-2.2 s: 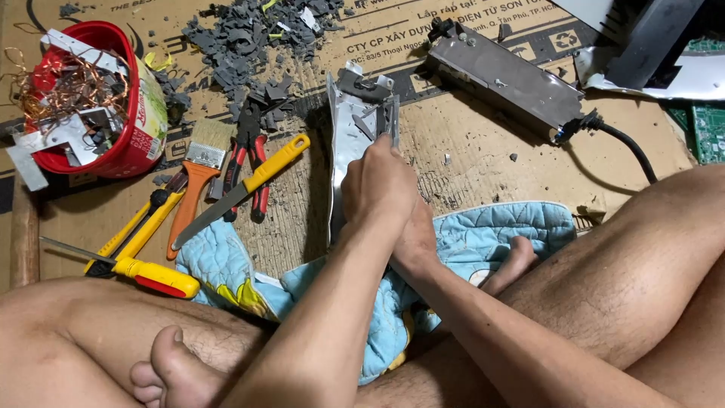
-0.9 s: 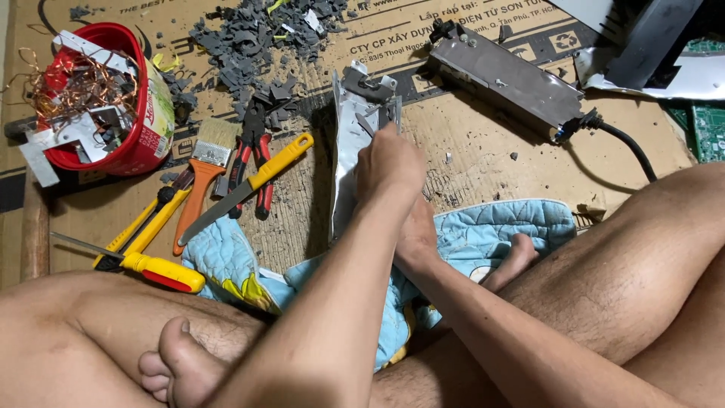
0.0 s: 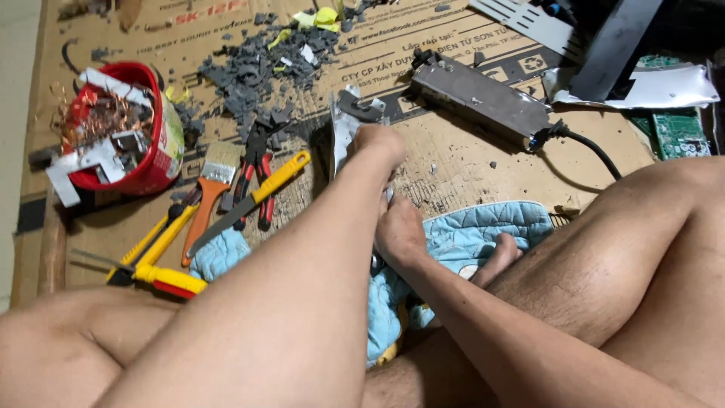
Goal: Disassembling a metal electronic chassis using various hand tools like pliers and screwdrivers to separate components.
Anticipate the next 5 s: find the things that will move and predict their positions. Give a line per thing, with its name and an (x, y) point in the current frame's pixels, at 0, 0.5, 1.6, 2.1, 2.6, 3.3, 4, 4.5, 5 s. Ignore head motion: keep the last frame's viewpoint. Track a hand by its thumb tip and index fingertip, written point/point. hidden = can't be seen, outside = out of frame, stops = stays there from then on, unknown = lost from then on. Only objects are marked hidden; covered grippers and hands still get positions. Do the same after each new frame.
open aluminium chassis shell: (346, 142) (352, 157) (347, 160) (346, 157) (351, 182) (363, 186) (375, 183) (375, 193) (383, 194)
amber-handled flat screwdriver: hidden hidden hidden hidden (215, 199) (258, 211) stops
grey strip of potting compound: hidden hidden hidden hidden (373, 143) (381, 129) (424, 123) (420, 118) (376, 88)
left hand: (387, 148)/(385, 148) (394, 157)/(403, 153) (399, 161)/(391, 154) (390, 151)/(394, 152) (268, 208)/(242, 186) (332, 248)/(334, 238) (331, 244)/(331, 236) (331, 247)/(331, 239) (337, 246)/(332, 235)
right hand: (384, 196)/(382, 213) (385, 206)/(378, 217) (387, 203)/(377, 213) (380, 201)/(384, 207) (367, 189)/(390, 153) (388, 138)/(395, 136) (418, 121)/(425, 120) (429, 126)/(428, 127) (406, 71)/(424, 52)

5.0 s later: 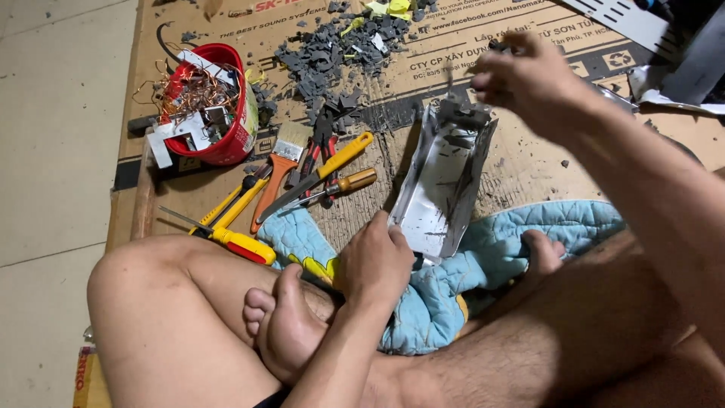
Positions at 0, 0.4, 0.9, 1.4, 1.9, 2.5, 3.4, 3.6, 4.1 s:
open aluminium chassis shell: (444, 181) (421, 139) (393, 125) (423, 135) (420, 144) (425, 148) (427, 147) (428, 146) (424, 140)
amber-handled flat screwdriver: (341, 186) (341, 186) (341, 186) (341, 186) (368, 198) (351, 229) (433, 217) (439, 205) hidden
grey strip of potting compound: (449, 75) (426, 80) (426, 80) (426, 80) hidden hidden hidden hidden hidden
left hand: (395, 229)/(388, 218) (347, 111)/(360, 88) (324, 71)/(321, 21) (346, 194)/(336, 177) (356, 218)/(358, 199) (374, 243)/(366, 225) (424, 225)/(414, 206) (426, 227)/(422, 206) (427, 207)/(420, 188)
right hand: (484, 59)/(501, 40) (480, 141)/(497, 103) (464, 128)/(471, 128) (480, 148)/(484, 147) (461, 178)/(470, 172) (464, 199)/(462, 183) (457, 197)/(463, 148) (465, 202)/(458, 142) (470, 201)/(450, 132)

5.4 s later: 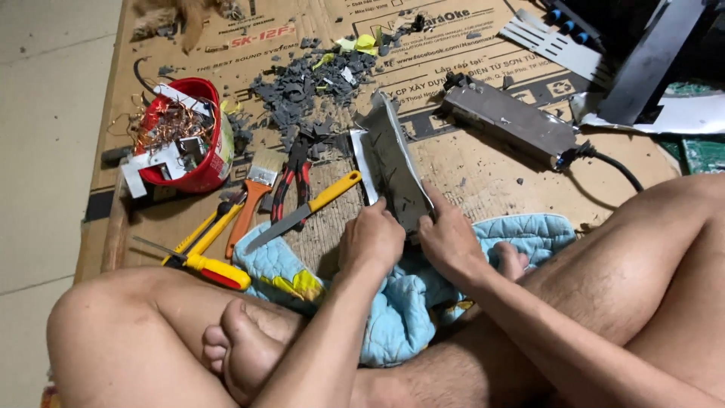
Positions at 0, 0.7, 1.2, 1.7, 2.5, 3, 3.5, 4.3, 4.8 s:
open aluminium chassis shell: (391, 164) (389, 164) (388, 163) (398, 169) (403, 164) (414, 157) (402, 164) (379, 183) (377, 182)
amber-handled flat screwdriver: hidden hidden hidden hidden (375, 212) (326, 263) stops
left hand: (385, 215)/(384, 207) (381, 209)/(385, 202) (382, 205)/(384, 196) (378, 174)/(385, 172) (370, 241)/(377, 225) (300, 214)/(292, 197) (295, 217)/(293, 209) (327, 216)/(327, 210) (347, 195)/(336, 202)
right hand: (425, 219)/(418, 178) (427, 212)/(421, 175) (423, 212)/(418, 172) (427, 213)/(423, 179) (452, 201)/(435, 163) (455, 202)/(449, 169) (452, 196)/(441, 168) (442, 204)/(423, 182) (439, 203)/(418, 178)

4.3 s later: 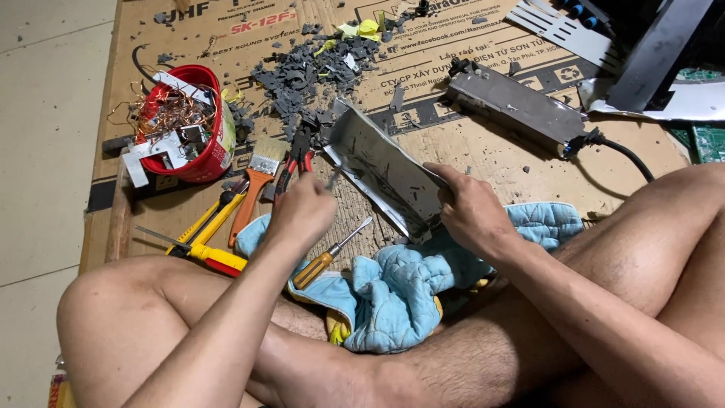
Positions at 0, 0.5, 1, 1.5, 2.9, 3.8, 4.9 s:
yellow-handled knife: (312, 198) (297, 202) (295, 209) (281, 199) (282, 205) (290, 213) (317, 236)
left hand: (331, 206)/(331, 201) (350, 185)/(339, 193) (360, 195)/(345, 206) (339, 185)/(323, 197) (337, 193)/(327, 209) (347, 203)/(339, 213) (381, 223)/(368, 226)

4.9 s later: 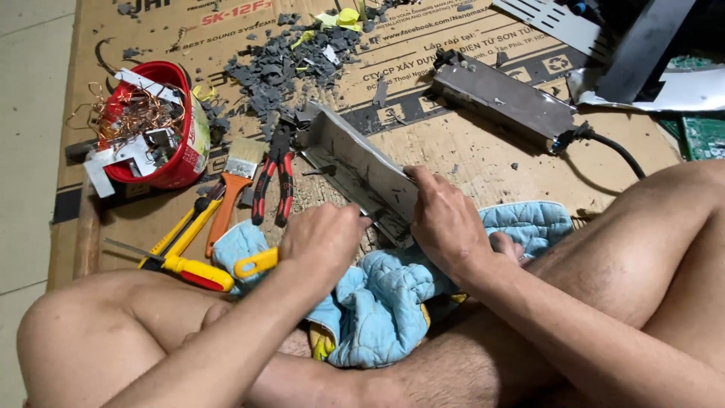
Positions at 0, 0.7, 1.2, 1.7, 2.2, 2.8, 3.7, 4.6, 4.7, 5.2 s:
yellow-handled knife: (297, 247) (296, 239) (296, 237) (291, 228) (297, 230) (291, 237) (306, 254) (301, 239) (309, 255) (309, 246)
left hand: (365, 230)/(351, 232) (356, 219)/(341, 221) (348, 221)/(337, 225) (330, 219)/(331, 224) (336, 226)/(336, 230) (342, 229)/(338, 232) (355, 228)/(356, 230) (344, 224)/(346, 233) (357, 238)/(358, 244) (354, 232)/(357, 234)

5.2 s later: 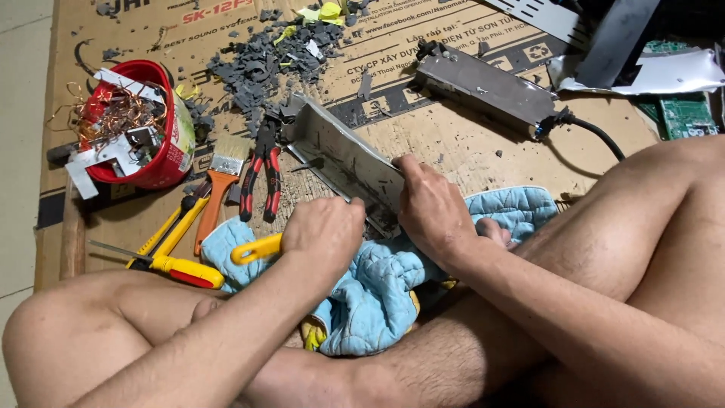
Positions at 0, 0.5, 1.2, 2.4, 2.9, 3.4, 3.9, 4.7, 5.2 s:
open aluminium chassis shell: (343, 164) (342, 165) (344, 164) (343, 161) (346, 163) (345, 164) (354, 145) (349, 150) (344, 151)
yellow-handled knife: (298, 237) (292, 220) (289, 230) (274, 257) (285, 270) (282, 275) (296, 256) (277, 239) (260, 216)
left hand: (343, 221)/(346, 224) (333, 216)/(333, 223) (333, 217)/(335, 218) (341, 231)/(335, 242) (346, 242)/(345, 242) (350, 245)/(341, 247) (354, 221)/(341, 230) (343, 212)/(335, 220) (321, 194)/(309, 202)

